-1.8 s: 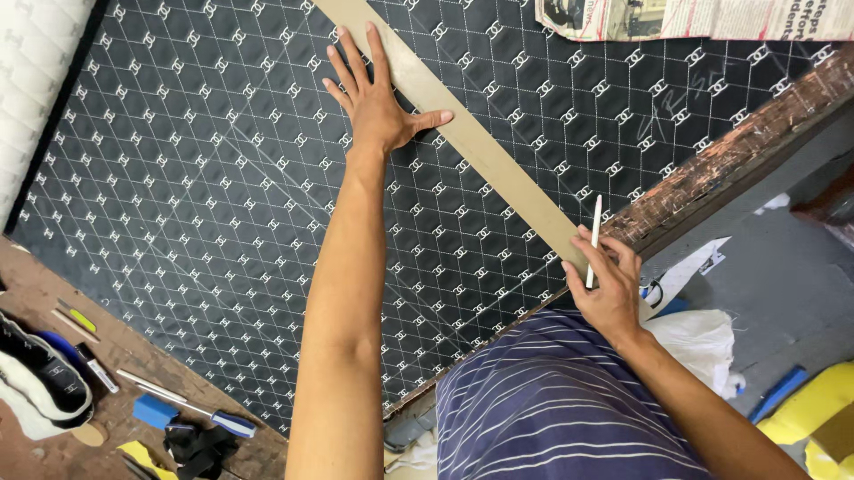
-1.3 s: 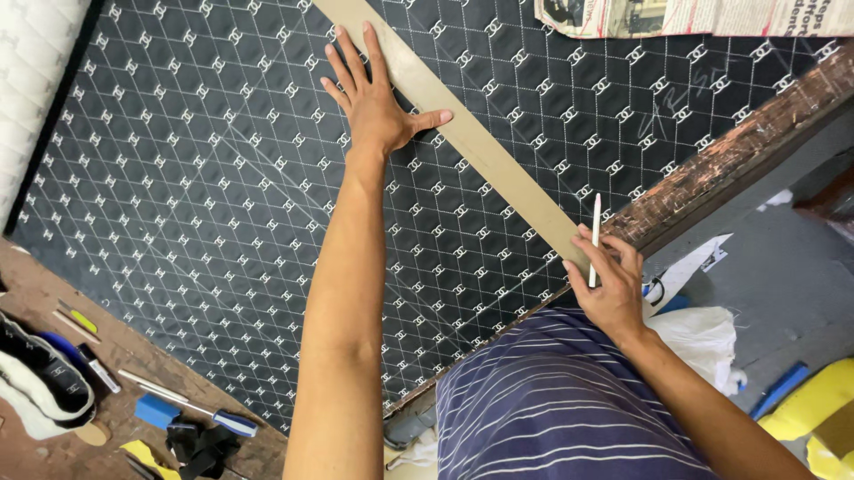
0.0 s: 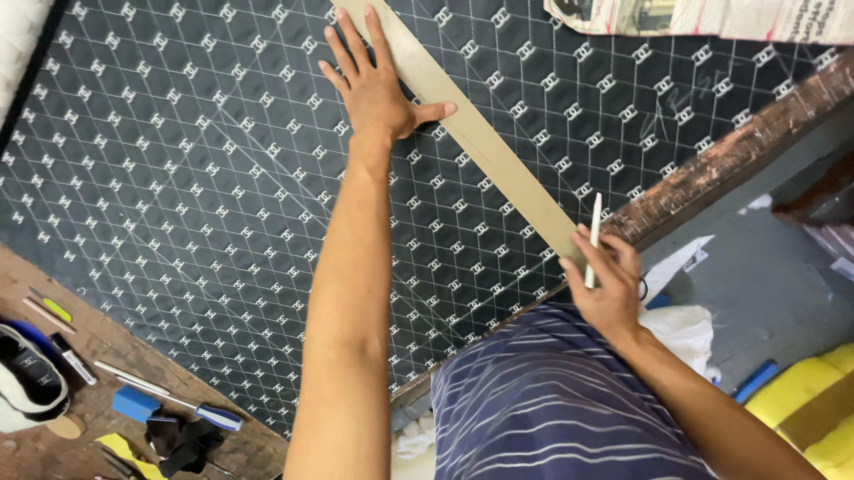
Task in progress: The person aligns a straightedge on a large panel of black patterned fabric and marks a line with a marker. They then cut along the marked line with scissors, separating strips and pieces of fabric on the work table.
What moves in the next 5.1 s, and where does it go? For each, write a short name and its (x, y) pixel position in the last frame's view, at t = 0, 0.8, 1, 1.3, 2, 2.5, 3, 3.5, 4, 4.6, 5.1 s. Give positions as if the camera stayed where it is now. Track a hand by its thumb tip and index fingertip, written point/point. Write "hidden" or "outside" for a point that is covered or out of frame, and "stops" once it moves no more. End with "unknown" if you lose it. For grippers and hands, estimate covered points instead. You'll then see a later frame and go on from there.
long tan straightedge: (456, 113) (407, 91) (406, 106) (412, 135) (505, 73) outside hidden hidden hidden (819, 8) (819, 8)
white marking pencil: (594, 240) outside (510, 129) (655, 307) (841, 190) outside outside (535, 291) (503, 315) (510, 305) (512, 304)
left hand: (455, 119)/(361, 11) (444, 112)/(353, 5) (441, 114)/(355, 12) (441, 118)/(352, 14) (486, 117)/(432, 98) (528, 185)/(479, 178) (532, 298)/(488, 304) (497, 338)/(482, 323) (489, 354)/(475, 336) (487, 337)/(478, 318) (490, 333)/(474, 313)
right hand: (567, 261)/(574, 231) outside unknown

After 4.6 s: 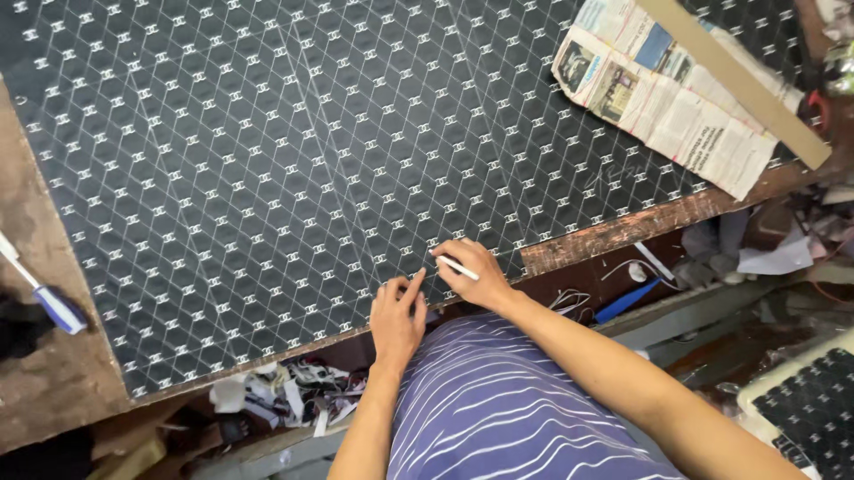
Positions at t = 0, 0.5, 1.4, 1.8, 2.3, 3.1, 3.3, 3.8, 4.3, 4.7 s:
white marking pencil: (455, 265) (457, 266) (468, 266) (486, 263) (497, 260) (545, 233) (557, 222) (321, 310) (275, 324) (277, 332)
left hand: (421, 296)/(422, 271) (423, 297)/(419, 269) (421, 296)/(417, 269) (422, 298)/(418, 269) (421, 297)/(416, 270) (425, 295)/(421, 267) (423, 297)/(419, 272) (269, 352)/(264, 327) (258, 363)/(255, 337) (259, 365)/(257, 337)
right hand: (438, 263)/(436, 254) (440, 262)/(436, 249) (452, 260)/(448, 255) (468, 256)/(467, 251) (478, 253)/(480, 250) (526, 226)/(526, 219) (535, 212)/(534, 203) (307, 308)/(305, 293) (263, 320)/(258, 309) (267, 327)/(260, 317)

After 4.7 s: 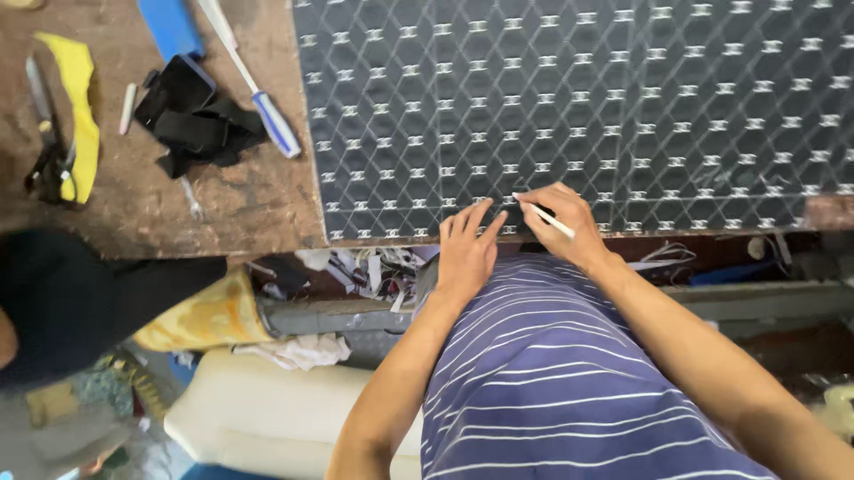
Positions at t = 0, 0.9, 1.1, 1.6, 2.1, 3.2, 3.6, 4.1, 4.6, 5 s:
white marking pencil: (546, 216) (582, 214) (588, 210) (580, 224) (604, 209) outside hidden hidden hidden hidden
left hand: (491, 244)/(504, 214) (492, 241)/(506, 215) (491, 241)/(507, 215) (492, 242)/(506, 216) (489, 242)/(506, 216) (350, 168)/(366, 187) (387, 135)/(412, 135) outside outside outside
right hand: (533, 207)/(528, 194) (562, 203)/(560, 191) (566, 197)/(564, 187) (566, 207)/(565, 197) (585, 200)/(583, 190) outside outside/(846, 279) outside outside outside

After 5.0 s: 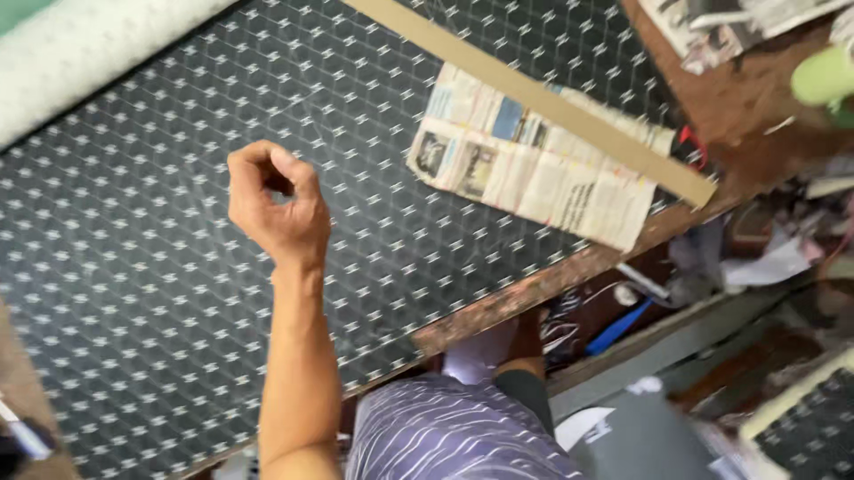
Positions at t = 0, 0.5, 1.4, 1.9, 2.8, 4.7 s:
long tan straightedge: (514, 84) (514, 84) (513, 89) (497, 96) outside (683, 2)
white marking pencil: hidden hidden hidden hidden outside (749, 107)
newspaper pattern piece: (536, 160) (536, 160) (536, 160) (536, 160) (536, 160) (558, 127)
left hand: (285, 151)/(283, 156) (530, 147)/(525, 134) (569, 108)/(512, 108) (546, 122)/(493, 118) (669, 60)/(648, 39) (626, 188)/(608, 175)
right hand: (724, 329)/(705, 338) (838, 334)/(805, 331) outside/(840, 193) (796, 164)/(782, 181) outside (827, 135)/(816, 128)

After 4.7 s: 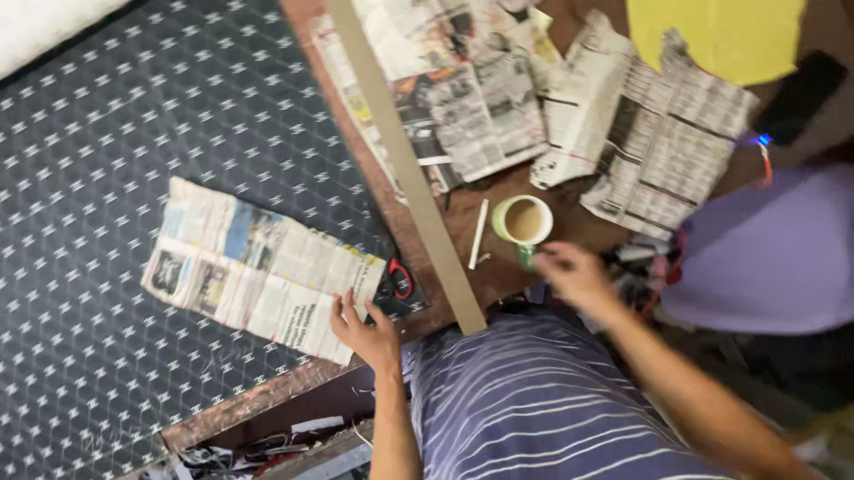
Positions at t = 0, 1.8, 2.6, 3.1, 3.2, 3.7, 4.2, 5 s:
newspaper pattern piece: (260, 271) (261, 218) (395, 80) (505, 124) (505, 124) (505, 124) (505, 124) hidden
red and black handled scissors: (396, 271) (396, 271) (402, 273) (439, 272) (439, 263) (433, 319) (399, 379) (245, 394)
left hand: (366, 304)/(348, 292) (328, 255)/(300, 241) (422, 141)/(397, 111) (439, 188)/(429, 170) (366, 242)/(343, 220) (293, 382)/(273, 377) (256, 360)/(228, 346) (157, 437)/(118, 454)
right hand: (552, 258)/(551, 247) (611, 18)/(609, 18) (414, 287)/(411, 260) (469, 298)/(454, 264) (478, 297)/(460, 262) (468, 340)/(450, 327) (428, 408)/(425, 392) (275, 399)/(280, 384)

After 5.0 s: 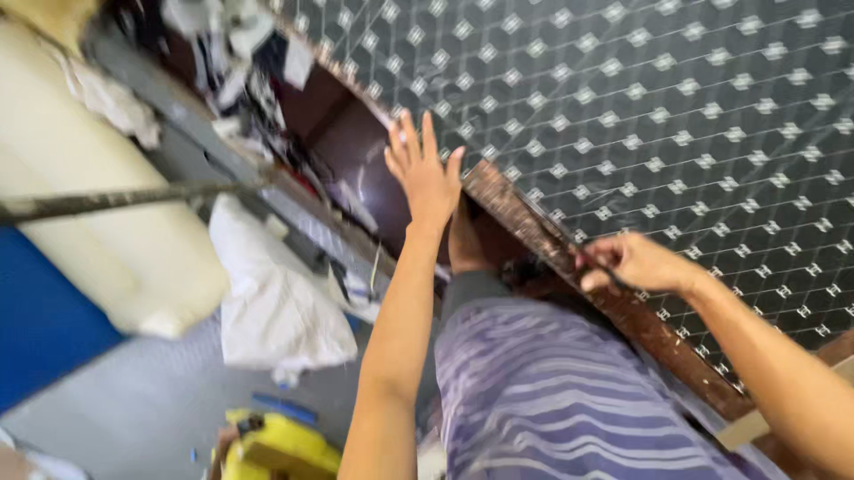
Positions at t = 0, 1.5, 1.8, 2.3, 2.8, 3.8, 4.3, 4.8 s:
red and black handled scissors: (576, 249) (503, 175) (480, 155) (447, 122) (398, 76) (318, 6) (323, 3) outside
left hand: (460, 151)/(427, 115) (472, 176)/(424, 123) (470, 175)/(423, 120) (469, 177)/(422, 119) (470, 176)/(426, 124) (467, 174)/(425, 124) (322, 25)/outside (335, 38)/outside
right hand: (585, 285)/(582, 270) (513, 222)/(522, 208) (493, 201)/(502, 188) (469, 174)/(477, 166) (430, 138)/(442, 132) (354, 67)/(371, 62) (366, 76)/(384, 74) (341, 54)/(361, 54)

